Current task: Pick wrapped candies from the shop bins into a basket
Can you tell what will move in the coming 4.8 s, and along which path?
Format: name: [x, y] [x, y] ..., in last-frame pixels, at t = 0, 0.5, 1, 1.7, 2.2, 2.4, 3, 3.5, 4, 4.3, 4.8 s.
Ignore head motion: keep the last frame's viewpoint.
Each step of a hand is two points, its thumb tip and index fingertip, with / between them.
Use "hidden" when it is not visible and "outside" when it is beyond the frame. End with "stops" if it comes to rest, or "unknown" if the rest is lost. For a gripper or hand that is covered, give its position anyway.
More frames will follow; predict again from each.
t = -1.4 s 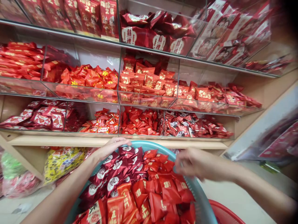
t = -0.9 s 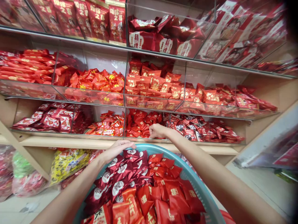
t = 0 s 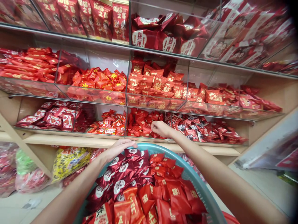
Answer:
teal plastic basket of candies: [147, 195] [146, 197] [147, 197] [147, 198] [147, 198] [147, 197] [146, 202] [145, 201] [146, 199] stops
red wrapped candy with gold print: hidden [144, 132] [140, 149] [141, 151] [144, 149] [150, 153] [194, 189] [164, 183] [155, 184] hidden hidden
left hand: [135, 142]/[137, 148] [136, 149]/[138, 144] [135, 149]/[133, 150] [134, 148]/[131, 151] [134, 149]/[138, 145] [134, 148]/[137, 146] stops
right hand: [153, 129]/[152, 132] [148, 138]/[151, 141] [146, 149]/[149, 152] [145, 144]/[153, 152] [155, 151]/[151, 152] [167, 163]/[156, 157] [218, 203]/[205, 191] [177, 193]/[174, 198] [161, 194]/[165, 196] [157, 149]/[162, 152] [153, 136]/[155, 131]

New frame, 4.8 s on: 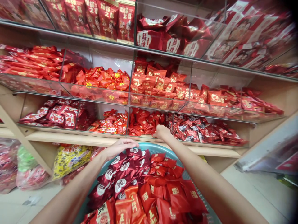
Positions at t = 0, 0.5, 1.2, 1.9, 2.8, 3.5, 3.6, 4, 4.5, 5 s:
red wrapped candy with gold print: hidden [154, 131] [140, 142] [139, 141] [142, 143] [185, 177] [186, 178] [181, 176] [179, 178] [179, 178]
right hand: [154, 136]/[156, 131] [150, 132]/[154, 125] [136, 149]/[140, 144] [139, 137]/[142, 138] [147, 138]/[152, 143] [190, 173]/[200, 179] [191, 175]/[201, 180] [187, 174]/[195, 180] [174, 139]/[176, 142] [162, 131]/[161, 134]

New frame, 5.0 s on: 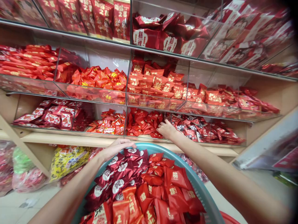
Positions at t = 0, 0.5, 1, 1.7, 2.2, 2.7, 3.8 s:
red wrapped candy with gold print: hidden hidden [154, 134] [139, 153] [138, 153] [139, 152] [139, 147]
right hand: [160, 131]/[159, 133] [155, 137]/[154, 136] [153, 131]/[155, 134] [143, 149]/[146, 152] [142, 149]/[148, 154] [143, 148]/[149, 152] [144, 145]/[150, 147]

